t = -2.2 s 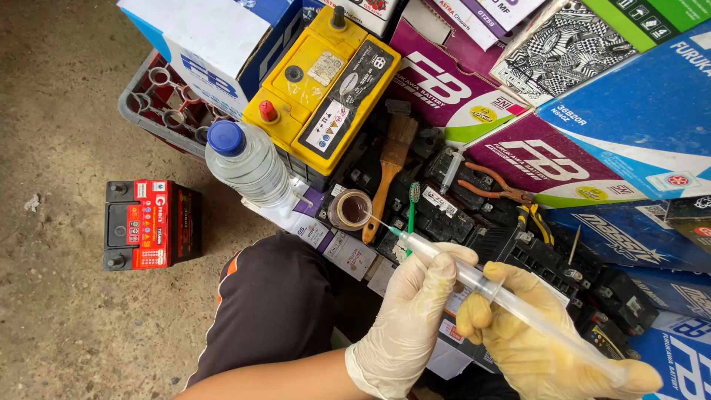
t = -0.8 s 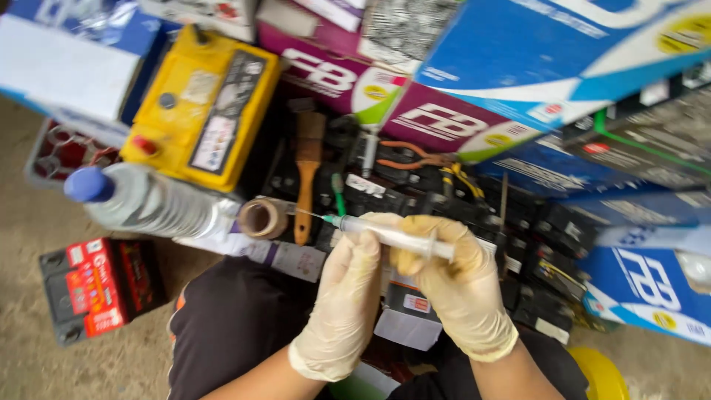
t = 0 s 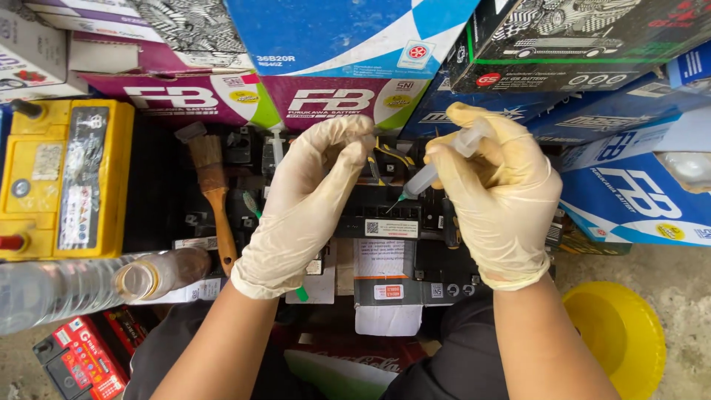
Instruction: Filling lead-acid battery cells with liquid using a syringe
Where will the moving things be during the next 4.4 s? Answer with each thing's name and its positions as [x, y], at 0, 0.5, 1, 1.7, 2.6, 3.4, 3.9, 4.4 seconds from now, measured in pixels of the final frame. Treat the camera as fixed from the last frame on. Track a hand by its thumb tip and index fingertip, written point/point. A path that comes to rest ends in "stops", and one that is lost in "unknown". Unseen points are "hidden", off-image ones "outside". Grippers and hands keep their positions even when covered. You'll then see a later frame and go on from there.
large clear plastic syringe with green needle hub: [437, 167] [422, 164] [392, 164] [397, 179] [393, 165] [397, 162] [392, 159] [387, 161]
left hand: [356, 149]/[365, 128] [373, 156]/[382, 148] [397, 193]/[417, 178] [393, 208]/[413, 195] [396, 200]/[407, 167] [397, 199]/[408, 164] [398, 196]/[410, 167] [381, 186]/[389, 196]
right hand: [434, 150]/[456, 113] [409, 153]/[429, 123] [400, 163]/[385, 139] [390, 179]/[390, 174] [398, 155]/[382, 143] [403, 147]/[391, 136] [400, 136]/[389, 131] [391, 149]/[384, 144]

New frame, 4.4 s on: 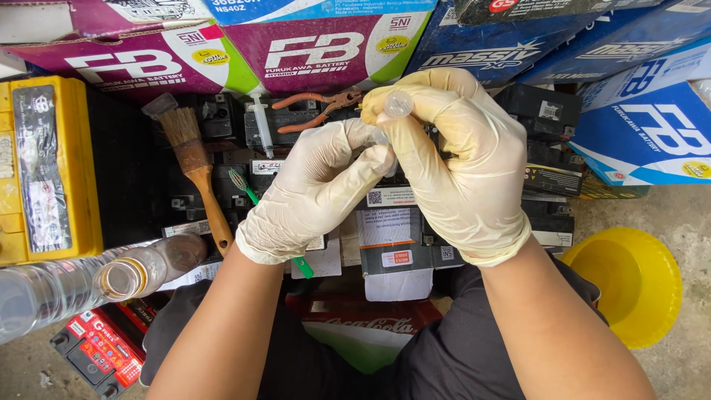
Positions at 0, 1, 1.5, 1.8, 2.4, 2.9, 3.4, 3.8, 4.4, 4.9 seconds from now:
large clear plastic syringe with green needle hub: [389, 122] [404, 144] [408, 147] [481, 123] [363, 203] [193, 313] [200, 308] [181, 299] [184, 290] [178, 291]
left hand: [384, 154]/[395, 165] [383, 156]/[418, 132] [387, 162]/[410, 130] [304, 153]/[360, 122] [304, 299]/[341, 207] [140, 324]/[191, 280] [135, 309]/[187, 277] [137, 298]/[188, 268] [146, 285]/[184, 259] [140, 290]/[180, 260]
right hand: [393, 107]/[384, 101] [410, 118]/[398, 116] [410, 134]/[411, 143] [546, 76]/[493, 82] [457, 165]/[446, 139] [257, 332]/[232, 264] [252, 314]/[225, 279] [213, 295]/[195, 290] [209, 288]/[195, 276] [200, 282]/[186, 278]

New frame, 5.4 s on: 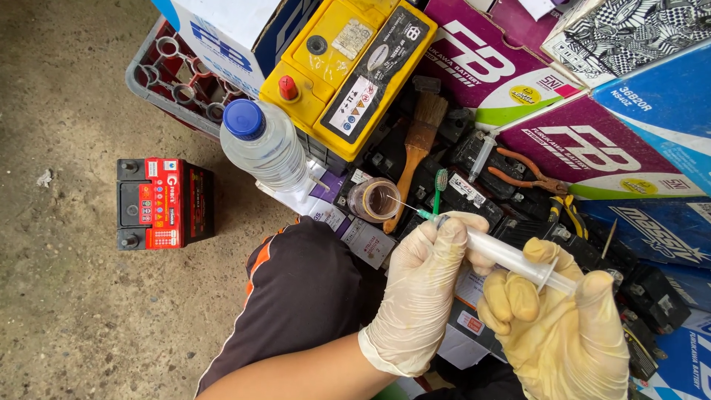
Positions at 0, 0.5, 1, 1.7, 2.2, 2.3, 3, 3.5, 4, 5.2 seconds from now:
large clear plastic syringe with green needle hub: [500, 253] [500, 253] [494, 251] [495, 251] [498, 252] [499, 253] [504, 249] [603, 224] outside outside
left hand: [458, 223]/[483, 226] [456, 224]/[487, 228] [453, 222]/[480, 227] [449, 225]/[476, 228] [448, 227]/[479, 230] [449, 229]/[481, 235] [463, 230]/[493, 234] [555, 340]/[530, 287] [637, 346]/[674, 333] outside
right hand: [602, 274]/[531, 256] [594, 271]/[535, 252] [576, 266]/[523, 253] [579, 259]/[524, 250] [588, 259]/[527, 249] [589, 258]/[527, 248] [598, 239]/[530, 236] outside/[659, 226] outside outside

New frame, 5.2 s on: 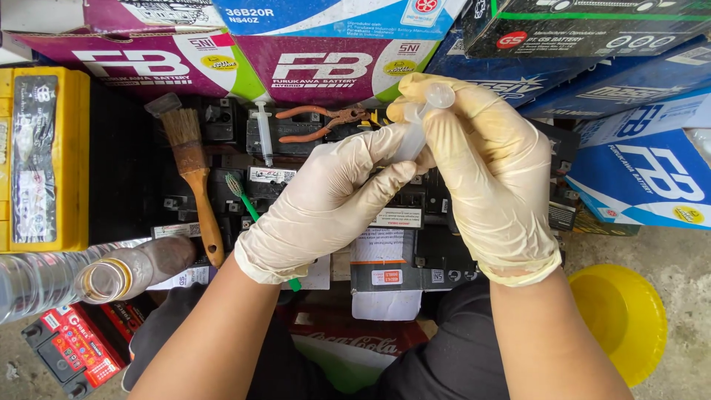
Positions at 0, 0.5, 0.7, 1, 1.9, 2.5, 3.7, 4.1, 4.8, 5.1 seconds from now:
large clear plastic syringe with green needle hub: [417, 131] [414, 135] [406, 137] [399, 146] [389, 154] [391, 153] [403, 159] stops
left hand: [412, 169]/[434, 145] [410, 172]/[430, 158] [408, 174]/[422, 161] [402, 182]/[421, 167] [394, 187]/[409, 150] [399, 183]/[411, 143] [404, 189]/[424, 166] [402, 190]/[418, 172] stops
right hand: [434, 112]/[416, 88] [432, 115]/[414, 94] [421, 120]/[403, 96] [403, 137]/[394, 118] [396, 141]/[377, 120] [402, 132]/[386, 115] [411, 135]/[404, 134] [410, 136]/[401, 137] stops

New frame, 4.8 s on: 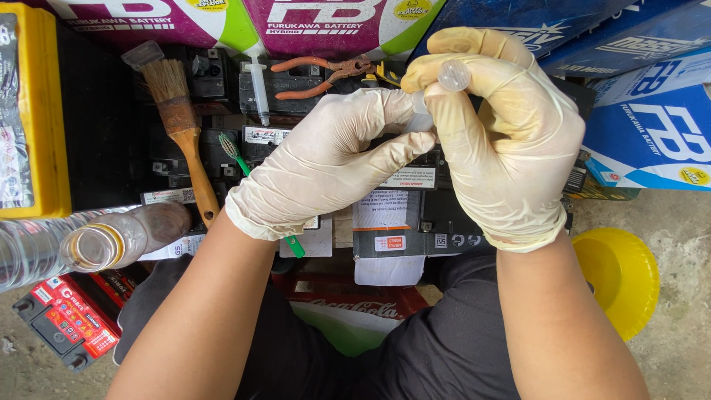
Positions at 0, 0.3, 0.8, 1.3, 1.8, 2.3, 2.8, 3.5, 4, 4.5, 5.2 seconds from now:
large clear plastic syringe with green needle hub: [425, 108] [426, 108] [423, 117] [429, 115] [430, 108] [428, 105] [441, 104] [434, 111] stops
left hand: [427, 144]/[444, 122] [426, 144]/[442, 125] [412, 100]/[413, 139] [425, 102]/[464, 110] [414, 100]/[447, 60] [415, 88]/[452, 117] [419, 100]/[466, 79] [422, 98]/[462, 49] [417, 99]/[465, 72] [423, 94]/[452, 115] [424, 96]/[463, 56]
right hand: [444, 72]/[426, 77] [445, 72]/[425, 78] [446, 73]/[417, 67] [451, 82]/[422, 44] [458, 70]/[422, 55] [453, 68]/[419, 56] [472, 65]/[437, 59] [467, 63]/[425, 54] [461, 55]/[424, 53] stops

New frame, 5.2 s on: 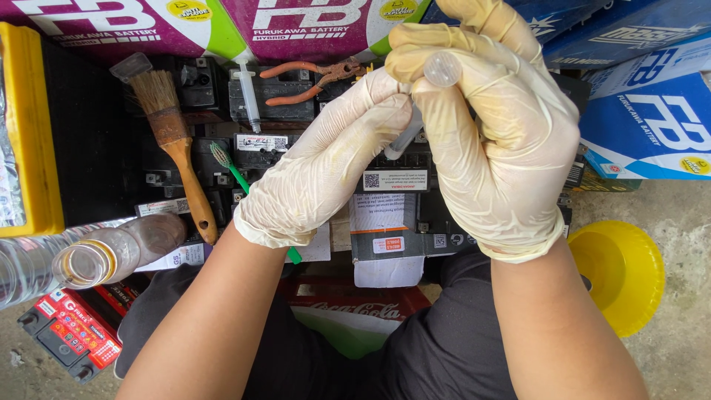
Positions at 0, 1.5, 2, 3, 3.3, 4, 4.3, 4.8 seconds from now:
large clear plastic syringe with green needle hub: [414, 116] [421, 107] [427, 102] [428, 94] [429, 96] [419, 97] [421, 94] [430, 95]
left hand: [404, 103]/[444, 58] [412, 111]/[446, 88] [413, 117]/[447, 71] [411, 112]/[446, 106] [410, 115]/[443, 99] [412, 119]/[436, 85] [407, 119]/[422, 87] [413, 130]/[432, 85]
right hand: [435, 66]/[398, 61] [425, 73]/[405, 53] [443, 70]/[413, 60] [448, 55]/[419, 56] [446, 56]/[419, 57] [439, 72]/[402, 74] [449, 54]/[406, 69] [468, 30]/[418, 55]

